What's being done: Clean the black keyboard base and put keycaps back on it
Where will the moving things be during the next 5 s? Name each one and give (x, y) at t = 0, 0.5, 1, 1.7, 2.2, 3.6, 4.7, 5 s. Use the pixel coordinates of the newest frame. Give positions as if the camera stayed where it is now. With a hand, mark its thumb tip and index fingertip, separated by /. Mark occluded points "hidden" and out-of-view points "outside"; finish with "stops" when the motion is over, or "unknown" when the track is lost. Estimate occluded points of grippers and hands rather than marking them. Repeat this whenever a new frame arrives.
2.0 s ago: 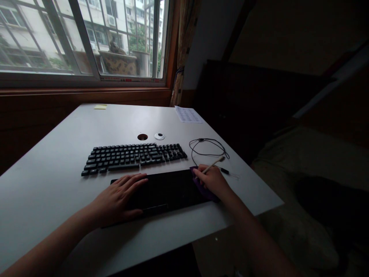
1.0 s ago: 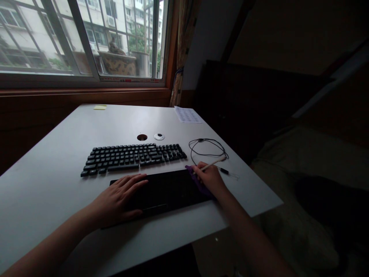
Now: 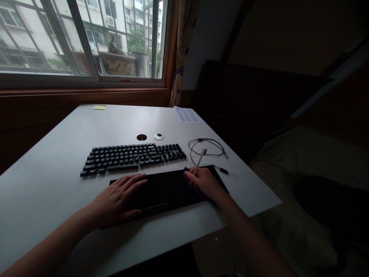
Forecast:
purple cleaning cloth: (193, 184) (201, 191) (211, 189) (224, 167) (215, 154) (209, 158) stops
small light-handled brush: (199, 162) (204, 168) (240, 166) (245, 168) (230, 159) (217, 149) (206, 159) (203, 157)
left hand: (140, 210)/(148, 182) (140, 209)/(148, 181) (139, 209)/(147, 180) (138, 208)/(146, 180) (138, 207)/(146, 182) (133, 204)/(141, 179) stops
right hand: (186, 172)/(190, 180) (192, 177)/(198, 186) (217, 162)/(216, 167) (229, 153)/(227, 151) (218, 145)/(216, 144) (210, 156)/(210, 161) (208, 164)/(212, 172) (211, 163)/(213, 167)

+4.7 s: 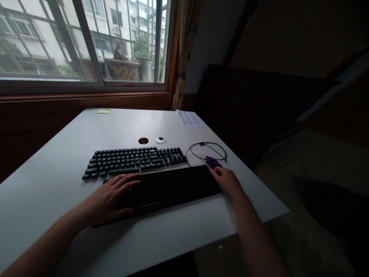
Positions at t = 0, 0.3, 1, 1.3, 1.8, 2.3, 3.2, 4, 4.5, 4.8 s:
left hand: (131, 207)/(141, 184) (132, 207)/(141, 183) (132, 210)/(141, 185) (132, 211)/(142, 186) (131, 210)/(141, 186) (132, 210)/(141, 186) (131, 207)/(140, 185) (126, 189)/(131, 178) (91, 149)/(91, 149) (99, 151)/(99, 150)
right hand: (210, 169)/(214, 177) (213, 168)/(215, 171) (210, 168)/(210, 171) (210, 168)/(211, 171) (210, 168)/(210, 171) (210, 168)/(210, 170) (210, 168)/(209, 170) (212, 167)/(211, 169) (214, 166)/(214, 168) (215, 166)/(215, 168)

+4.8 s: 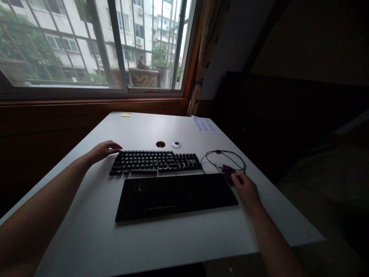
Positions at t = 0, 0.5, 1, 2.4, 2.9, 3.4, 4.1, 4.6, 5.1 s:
black keycap: (121, 152) (120, 151) (119, 149) (121, 171) (126, 179) stops
left hand: (123, 150)/(121, 150) (123, 150)/(120, 150) (121, 148)/(120, 149) (119, 174)/(121, 170) (123, 182)/(126, 178) (125, 182)/(128, 180) (125, 183)/(128, 180) (125, 184)/(129, 178) (122, 182)/(126, 179)

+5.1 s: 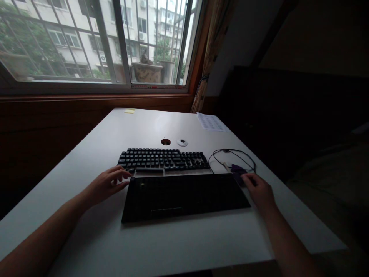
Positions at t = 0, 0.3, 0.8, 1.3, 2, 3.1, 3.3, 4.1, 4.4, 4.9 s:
right hand: (243, 177)/(242, 178) (242, 177)/(242, 178) (243, 177)/(242, 177) (243, 176)/(242, 178) (176, 182)/(170, 175) (131, 197)/(131, 178) stops

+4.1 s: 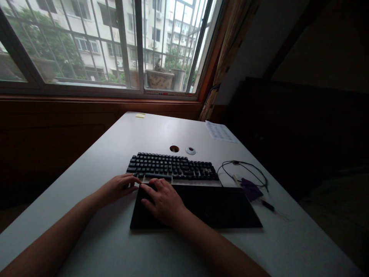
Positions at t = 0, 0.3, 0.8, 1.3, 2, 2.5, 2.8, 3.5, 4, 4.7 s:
left hand: (136, 186)/(140, 184) (137, 186)/(140, 184) (136, 187)/(140, 184) (136, 187)/(140, 185) (135, 185)/(139, 183) (121, 165)/(122, 165) (123, 155)/(122, 155) (140, 151)/(139, 150) stops

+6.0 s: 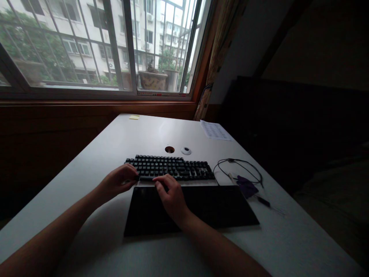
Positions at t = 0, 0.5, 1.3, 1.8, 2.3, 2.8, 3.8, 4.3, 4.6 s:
black keycap: (137, 178) (143, 185) (147, 187) (146, 186) (148, 185) (148, 185) (149, 183) (146, 182) (148, 186)
left hand: (136, 182)/(136, 177) (141, 187)/(143, 181) (143, 190)/(140, 183) (144, 190)/(137, 187) (144, 189)/(146, 186) (144, 189)/(143, 191) (147, 182)/(145, 185) (145, 186)/(148, 181) (145, 189)/(149, 186)
right hand: (158, 183)/(153, 182) (156, 184)/(153, 182) (149, 191)/(148, 186) (151, 191)/(146, 187) (150, 190)/(149, 185) (150, 190)/(149, 185) (153, 185)/(154, 188) (160, 181)/(158, 179) (160, 180)/(158, 177)

